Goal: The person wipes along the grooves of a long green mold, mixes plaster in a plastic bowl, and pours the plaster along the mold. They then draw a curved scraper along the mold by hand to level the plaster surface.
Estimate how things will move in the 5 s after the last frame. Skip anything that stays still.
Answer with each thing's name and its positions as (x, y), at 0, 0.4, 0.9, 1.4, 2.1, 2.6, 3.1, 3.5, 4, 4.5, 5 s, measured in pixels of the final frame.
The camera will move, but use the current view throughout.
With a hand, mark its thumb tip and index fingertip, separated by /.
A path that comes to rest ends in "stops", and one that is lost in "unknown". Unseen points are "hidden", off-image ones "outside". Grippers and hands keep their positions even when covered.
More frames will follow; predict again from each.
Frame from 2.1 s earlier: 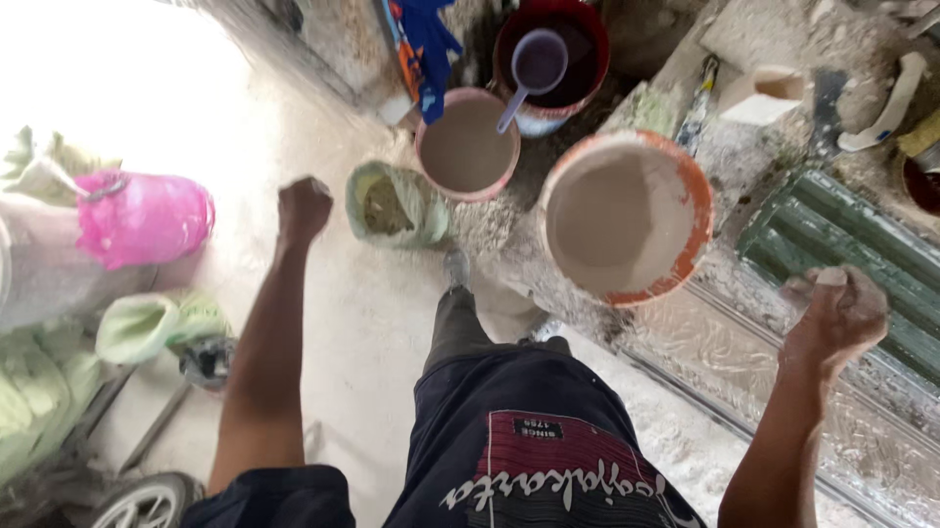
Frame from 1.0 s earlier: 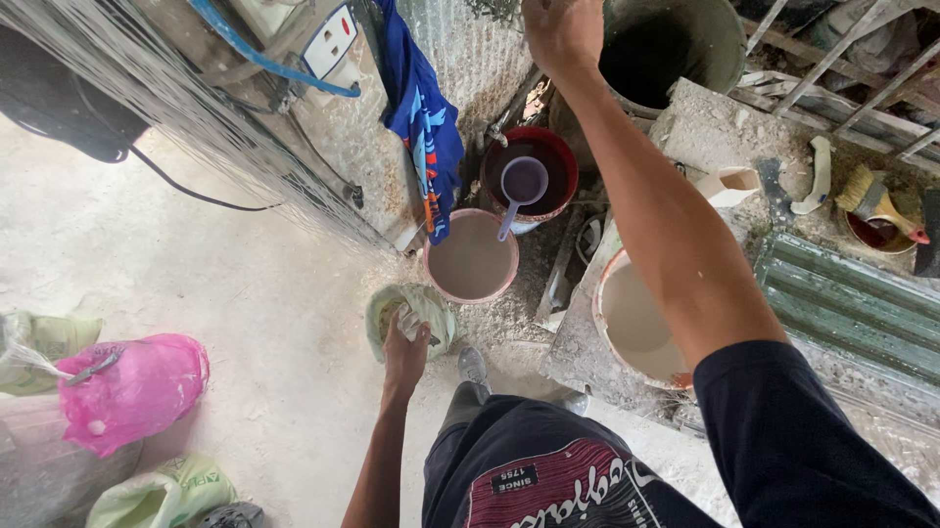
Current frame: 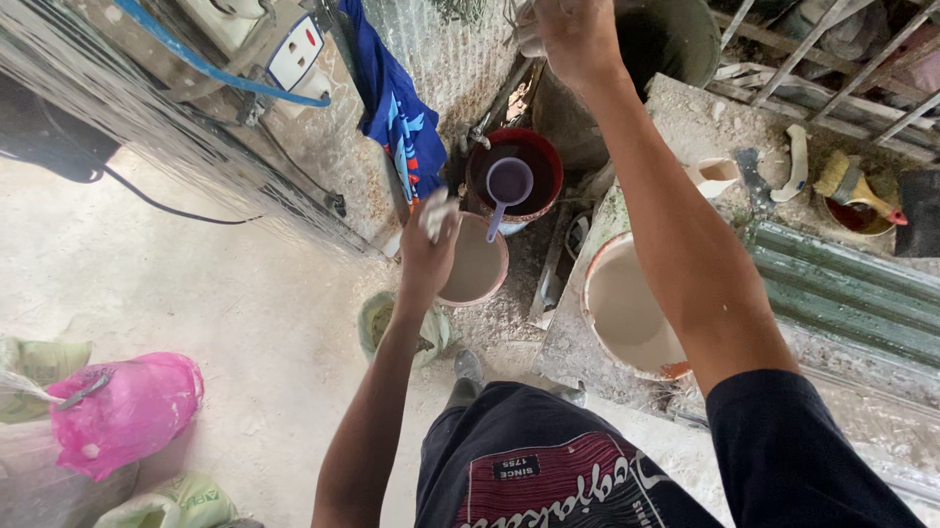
bent wire hook: hidden (514, 26) (512, 101) (556, 128) (643, 298) (676, 437) hidden hidden hidden hidden hidden
left hand: (453, 212)/(441, 189) (500, 54)/(486, 26) (505, 107)/(504, 113) (504, 38)/(502, 42) (625, 322)/(621, 302) (684, 443)/(675, 437) (624, 404)/(613, 394) (639, 357)/(629, 336) (613, 363)/(601, 347) (648, 358)/(630, 335) (665, 353)/(627, 326)
right hand: outside (533, 21)/(522, 31) (534, 80)/(521, 91) (568, 150)/(554, 153) (654, 319)/(638, 313) (680, 453)/(674, 444) (626, 399)/(625, 370) (638, 363)/(645, 314) (624, 371)/(616, 336) (684, 382)/(699, 368) (650, 402)/(662, 369)

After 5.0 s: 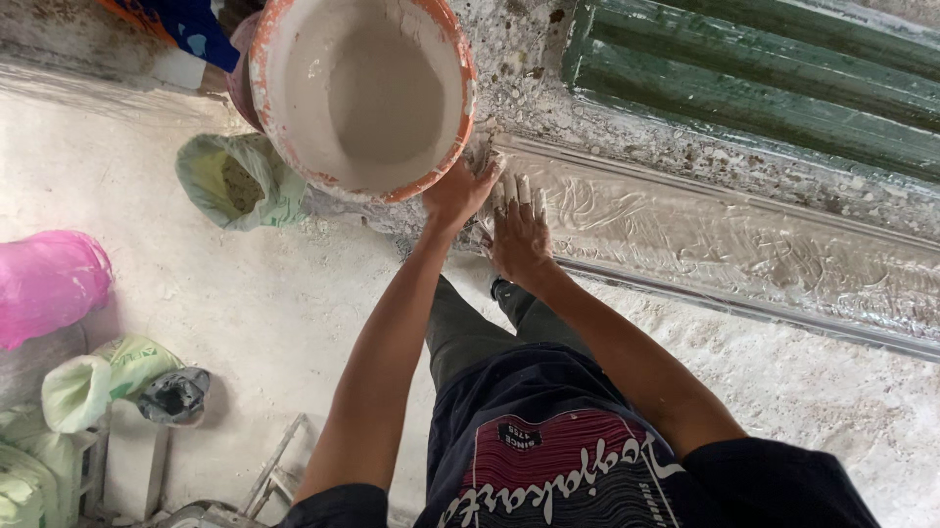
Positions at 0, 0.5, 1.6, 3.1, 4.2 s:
left hand: (498, 167)/(456, 136) (480, 216)/(467, 178) (456, 213)/(435, 176) (312, 135)/(288, 119) (314, 47)/(329, 39)
right hand: (477, 230)/(498, 188) (510, 231)/(530, 196) (732, 223)/(740, 214) (479, 158)/(471, 131) (398, 143)/(394, 131)

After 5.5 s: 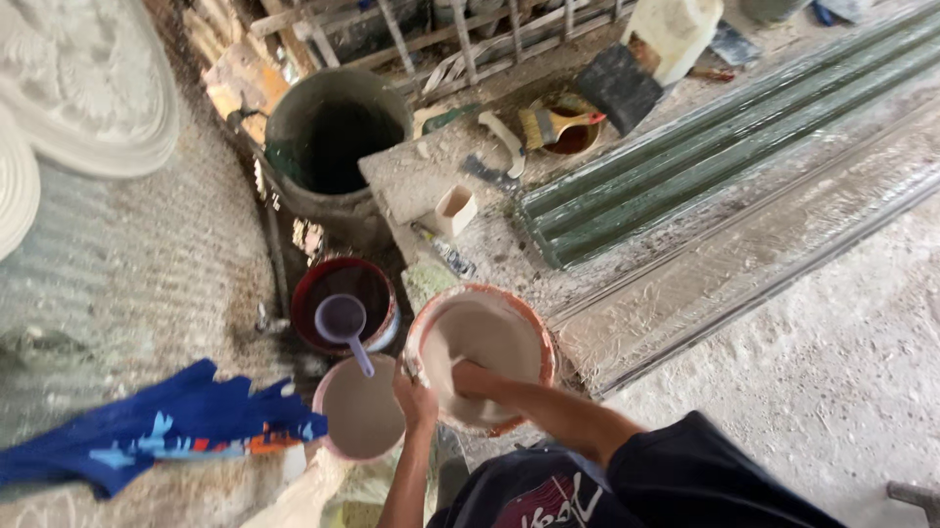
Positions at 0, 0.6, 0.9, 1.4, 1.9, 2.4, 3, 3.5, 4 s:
orange plastic plaster bucket: (479, 358) (477, 344) (476, 331) (483, 320) (482, 313) (477, 301) (477, 294) (483, 286) (480, 298)
left hand: (413, 349)/(415, 342) (415, 369)/(412, 359) (413, 363)/(407, 353) (426, 362)/(420, 357) (422, 363)/(409, 360) (418, 356)/(404, 355) (406, 352)/(408, 331) (421, 340)/(407, 334) (410, 348)/(402, 339)
right hand: (457, 389)/(455, 384) (485, 377)/(483, 374) (463, 357)/(462, 354) (469, 355)/(469, 352) (475, 355)/(476, 352) (479, 352)/(478, 350) (469, 336)/(465, 338) (504, 312)/(495, 315) (463, 340)/(452, 342)

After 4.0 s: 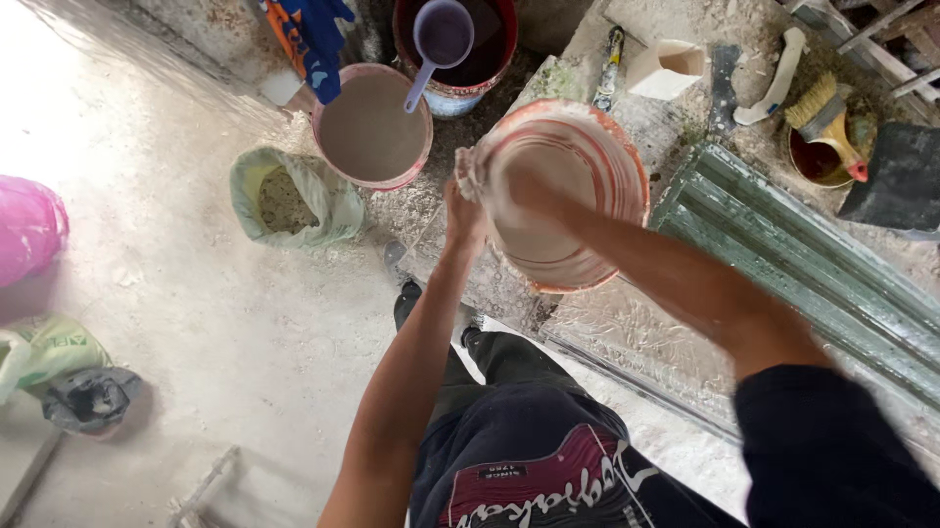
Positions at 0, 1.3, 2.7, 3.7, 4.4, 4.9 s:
orange plastic plaster bucket: (560, 197) (549, 198) (529, 241) (715, 343) (863, 428) outside
left hand: (477, 155)/(476, 140) (471, 178)/(460, 152) (482, 271)/(483, 261) (678, 373)/(687, 371) (844, 466)/(857, 471) outside
right hand: (509, 207)/(498, 196) (625, 209)/(623, 213) (574, 241)/(582, 248) (748, 331)/(749, 336) (876, 413)/(877, 417) outside

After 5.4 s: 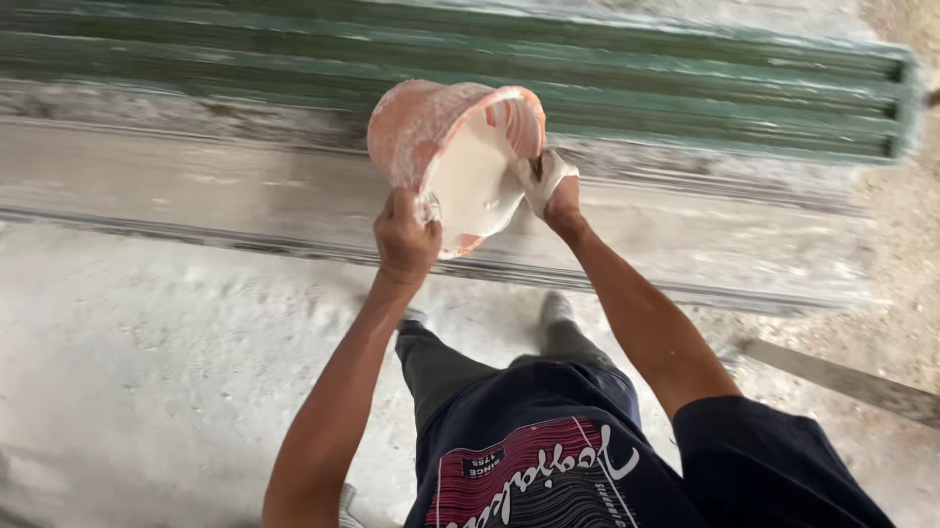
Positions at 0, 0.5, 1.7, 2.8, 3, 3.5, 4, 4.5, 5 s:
orange plastic plaster bucket: (458, 164) (678, 194) (824, 211) (262, 125) (135, 111) outside outside outside outside
left hand: (430, 212)/(420, 202) (644, 235)/(644, 225) (779, 246)/(789, 238) (263, 211)/(232, 193) (147, 192)/(110, 176) outside outside outside outside
right hand: (522, 159)/(534, 167) (730, 196)/(738, 207) (864, 230)/(859, 239) (329, 133)/(351, 142) (207, 114)/(232, 125) outside outside outside outside

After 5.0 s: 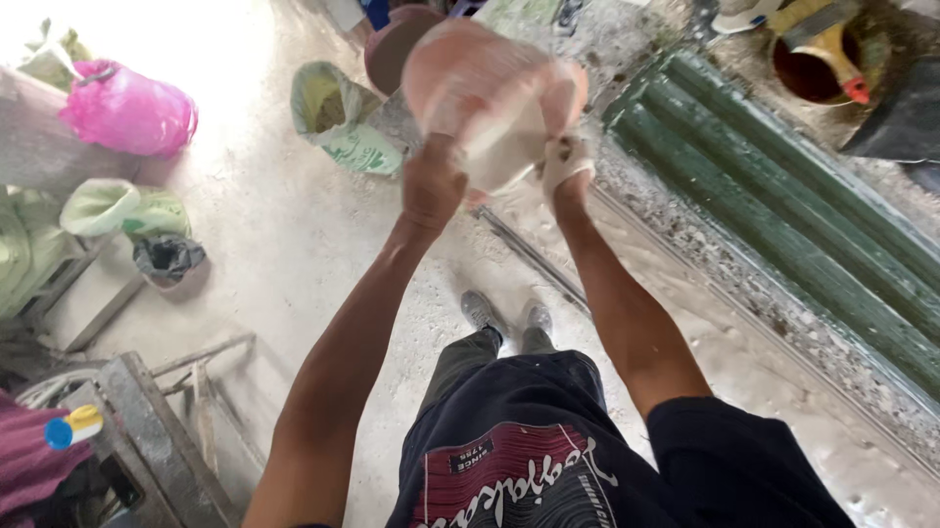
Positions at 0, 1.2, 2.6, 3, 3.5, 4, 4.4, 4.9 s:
orange plastic plaster bucket: (493, 109) (637, 186) (419, 77) (458, 85) (501, 127) (502, 134) stops
left hand: (456, 162)/(458, 150) (620, 242)/(631, 222) (342, 102)/(330, 106) (392, 71)/(383, 68) (473, 80)/(479, 53) (496, 86)/(514, 65) (491, 87)/(510, 72) (502, 99)/(521, 82)
right hand: (552, 131)/(557, 128) (562, 198)/(551, 189) (564, 137)/(559, 143) (569, 163)/(568, 162) (496, 152)/(502, 135) (465, 127)/(465, 113) (441, 107)/(440, 95) (482, 118)/(480, 111)

